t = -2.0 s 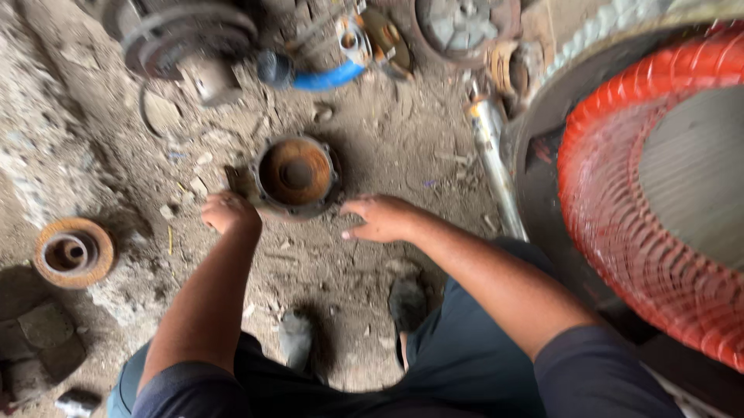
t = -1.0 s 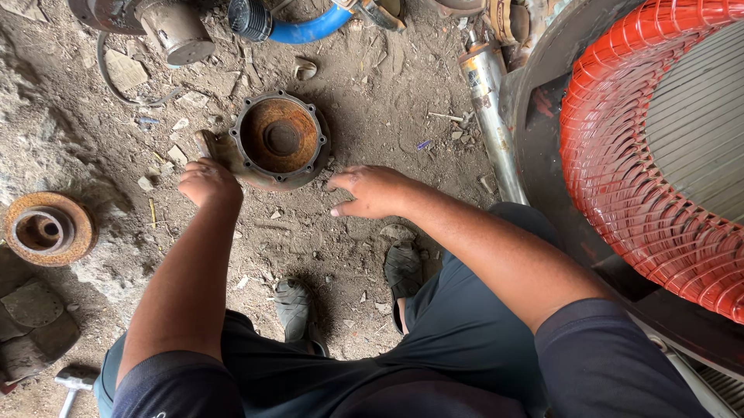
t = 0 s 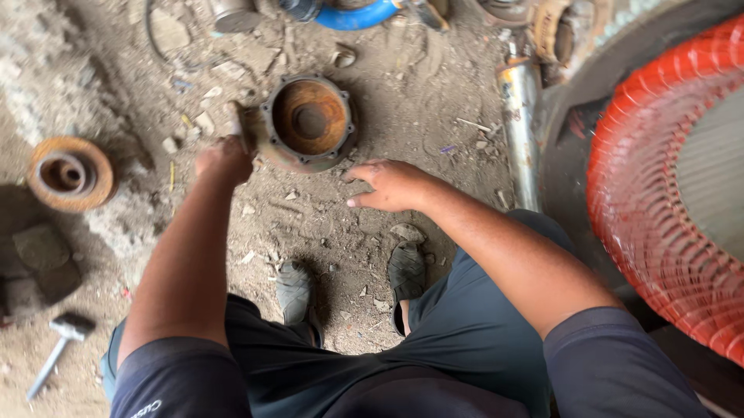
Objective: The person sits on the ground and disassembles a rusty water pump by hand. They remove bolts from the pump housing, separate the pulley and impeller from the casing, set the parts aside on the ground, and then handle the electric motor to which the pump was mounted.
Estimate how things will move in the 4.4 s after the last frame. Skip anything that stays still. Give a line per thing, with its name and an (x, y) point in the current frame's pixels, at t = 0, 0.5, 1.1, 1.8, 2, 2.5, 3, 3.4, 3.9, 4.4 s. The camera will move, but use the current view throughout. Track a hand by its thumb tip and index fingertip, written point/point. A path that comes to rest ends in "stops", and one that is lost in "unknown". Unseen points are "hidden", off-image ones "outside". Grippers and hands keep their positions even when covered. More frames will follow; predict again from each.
left hand: (250, 157)/(235, 145) (297, 230)/(263, 201) (294, 252)/(259, 219) outside outside outside outside outside outside outside
right hand: (350, 205)/(346, 175) (317, 209)/(310, 185) (284, 216)/(280, 186) outside/(473, 387) outside outside outside outside outside outside

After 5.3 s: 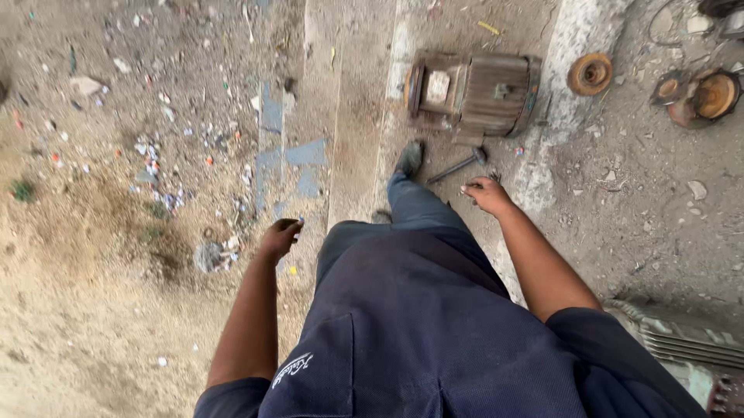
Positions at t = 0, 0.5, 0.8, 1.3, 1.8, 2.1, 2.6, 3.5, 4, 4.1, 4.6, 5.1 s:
left hand: (305, 218)/(302, 220) (332, 138)/(323, 137) (358, 127)/(348, 127) (450, 62)/(450, 57) (479, 78)/(487, 58) (513, 97)/(512, 62) (502, 120)/(516, 106) (472, 129)/(498, 130) (470, 121)/(491, 122) stops
right hand: (455, 183)/(461, 181) (483, 174)/(486, 173) (488, 166)/(489, 169) (469, 96)/(489, 103) (468, 86)/(493, 98) (473, 94)/(497, 99) (457, 110)/(494, 100) (420, 191)/(420, 197) (459, 186)/(467, 190) (460, 185)/(465, 188) (458, 193)/(460, 193) (460, 188)/(468, 194)

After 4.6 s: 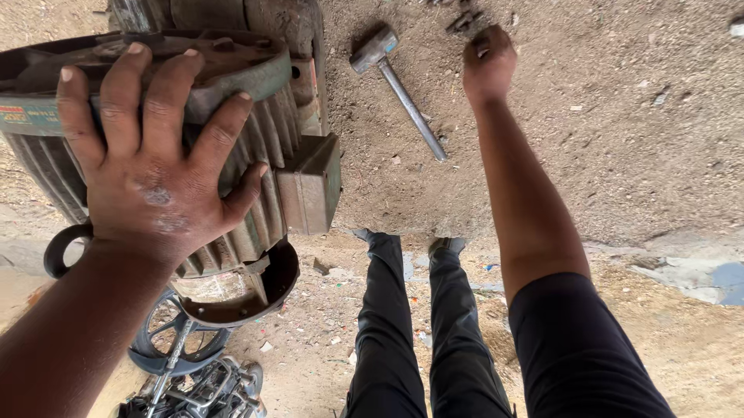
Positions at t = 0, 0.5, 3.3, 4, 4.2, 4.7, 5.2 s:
small rusty metal washer: hidden hidden hidden (433, 144) (421, 170) (351, 233) (341, 259)
left hand: (241, 174)/(224, 116) (232, 178)/(219, 122) (242, 180)/(227, 117) (248, 170)/(226, 119) (241, 167)/(219, 118) (248, 155)/(220, 100) (244, 149)/(223, 95)
right hand: (476, 39)/(476, 38) (462, 36)/(480, 13) (451, 13)/(453, 5) (424, 136)/(420, 132) (414, 169)/(410, 163) (349, 230)/(339, 217) (366, 262)/(339, 233)

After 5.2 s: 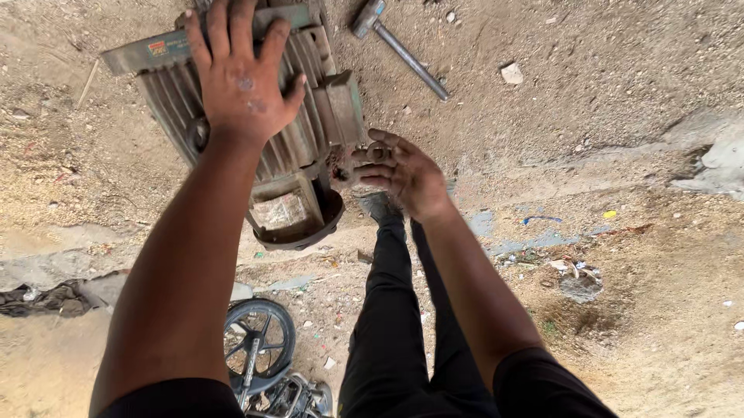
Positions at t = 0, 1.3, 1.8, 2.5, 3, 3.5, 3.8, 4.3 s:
small rusty metal washer: (377, 154) (363, 200) (361, 227) (302, 256) (283, 225) (280, 208) (281, 208) (279, 202)
right hand: (396, 150)/(371, 135) (375, 191)/(370, 186) (357, 229)/(361, 217) (295, 263)/(310, 248) (278, 234)/(286, 218) (267, 216)/(289, 203) (267, 212)/(290, 204) (267, 209)/(287, 196)

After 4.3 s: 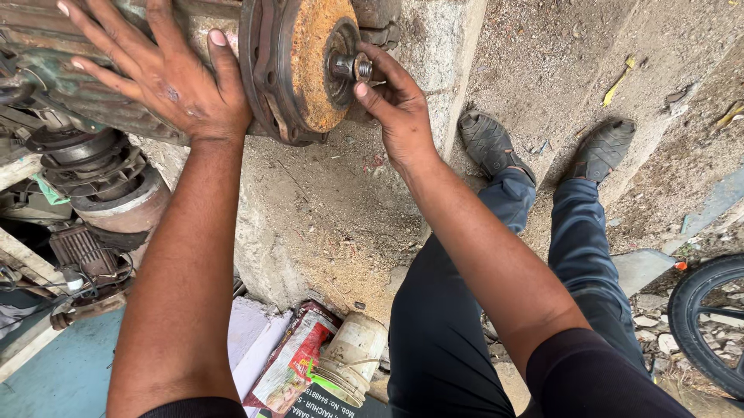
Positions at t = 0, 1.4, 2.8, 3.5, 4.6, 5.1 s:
small rusty metal washer: (363, 67) (357, 69) (434, 73) hidden hidden hidden
right hand: (357, 93)/(367, 50) (355, 89)/(360, 46) (423, 85)/(430, 62) (348, 87)/(346, 43) (358, 91)/(353, 51) (374, 90)/(374, 54)

